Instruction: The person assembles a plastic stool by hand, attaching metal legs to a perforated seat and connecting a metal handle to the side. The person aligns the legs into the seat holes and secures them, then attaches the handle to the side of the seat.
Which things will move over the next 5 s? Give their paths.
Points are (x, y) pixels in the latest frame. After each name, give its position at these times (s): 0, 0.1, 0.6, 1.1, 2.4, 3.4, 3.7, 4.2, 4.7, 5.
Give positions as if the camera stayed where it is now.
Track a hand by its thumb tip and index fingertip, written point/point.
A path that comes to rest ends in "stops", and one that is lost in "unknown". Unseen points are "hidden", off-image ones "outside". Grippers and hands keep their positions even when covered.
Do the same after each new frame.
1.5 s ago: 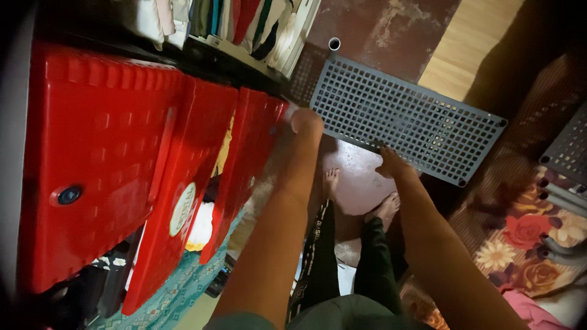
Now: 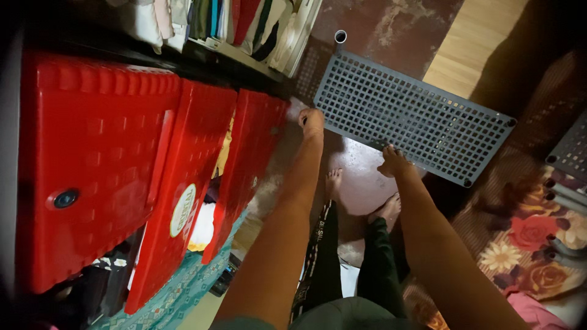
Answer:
short straight gray metal tube: (339, 41) (339, 41) (339, 41) (339, 41) (339, 41) (337, 49) (337, 49) (338, 52) (338, 55) hidden
left hand: (306, 118)/(304, 122) (302, 117)/(302, 123) (301, 121)/(305, 125) (312, 120)/(306, 119) (324, 97)/(318, 94) (336, 53)/(335, 51) (338, 49)/(336, 47) (337, 54)/(333, 50) stops

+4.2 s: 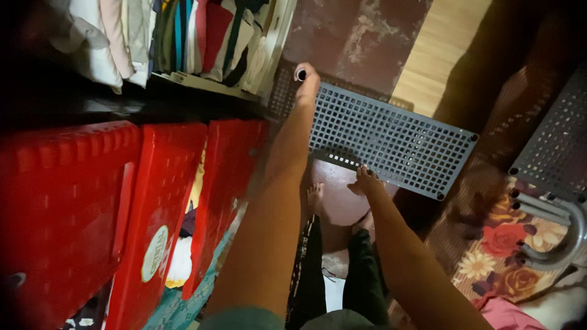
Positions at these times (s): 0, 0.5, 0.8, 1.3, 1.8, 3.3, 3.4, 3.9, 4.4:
left hand: (301, 77)/(297, 73) (300, 75)/(297, 73) (300, 75)/(299, 75) (302, 85)/(303, 85) (309, 61)/(306, 55) (306, 91)/(300, 75) (311, 82)/(306, 66) (333, 78)/(333, 74) (329, 83)/(322, 73)
right hand: (346, 185)/(359, 167) (346, 186)/(359, 167) (346, 186)/(358, 167) (347, 185)/(359, 167) (343, 135)/(353, 115) (314, 71)/(322, 57) (312, 76)/(315, 59) (315, 84)/(318, 75) (313, 76)/(319, 73)

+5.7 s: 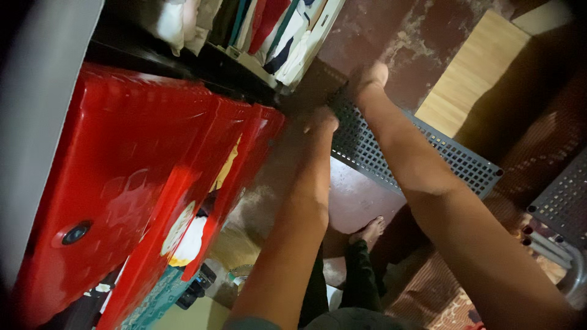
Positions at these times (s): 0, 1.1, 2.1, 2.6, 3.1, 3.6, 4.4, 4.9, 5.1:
short straight gray metal tube: hidden (352, 100) (375, 114) (420, 134) (424, 142) (430, 146) (434, 153) (440, 159) (449, 167)
left hand: (330, 106)/(328, 108) (321, 144)/(321, 145) (323, 148)/(319, 145) (307, 132)/(304, 135) (318, 127)/(308, 120) (349, 130)/(342, 116) (399, 152)/(396, 135) (419, 164)/(417, 146) (418, 167)/(417, 149)
right hand: (355, 83)/(363, 77) (349, 96)/(348, 94) (376, 132)/(394, 121) (408, 151)/(422, 150) (412, 157)/(425, 159) (417, 161)/(429, 164) (419, 167)/(431, 172) (425, 171)/(434, 178) (436, 176)/(439, 184)

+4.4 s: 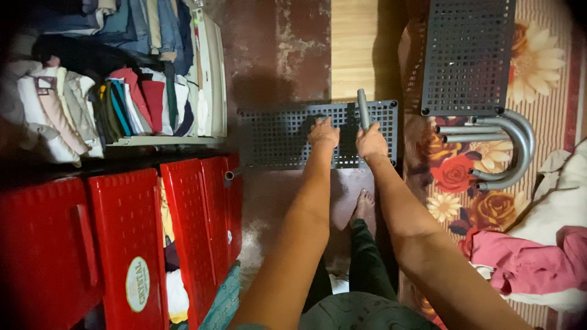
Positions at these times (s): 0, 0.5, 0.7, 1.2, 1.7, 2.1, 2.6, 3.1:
short straight gray metal tube: (364, 112) (374, 113) (387, 113) (399, 116) (455, 141) (463, 147) (468, 150) (471, 149)
left hand: (338, 129)/(329, 118) (361, 127)/(351, 114) (361, 130)/(353, 117) (379, 132)/(373, 118) (379, 135)/(374, 121) (376, 136)/(372, 123) (330, 149)/(323, 138) (310, 152)/(302, 141)
right hand: (360, 130)/(375, 127) (368, 130)/(382, 130) (381, 128)/(392, 132) (387, 132)/(397, 137) (435, 139)/(431, 147) (437, 139)/(431, 143) (444, 142)/(438, 144) (449, 139)/(444, 140)

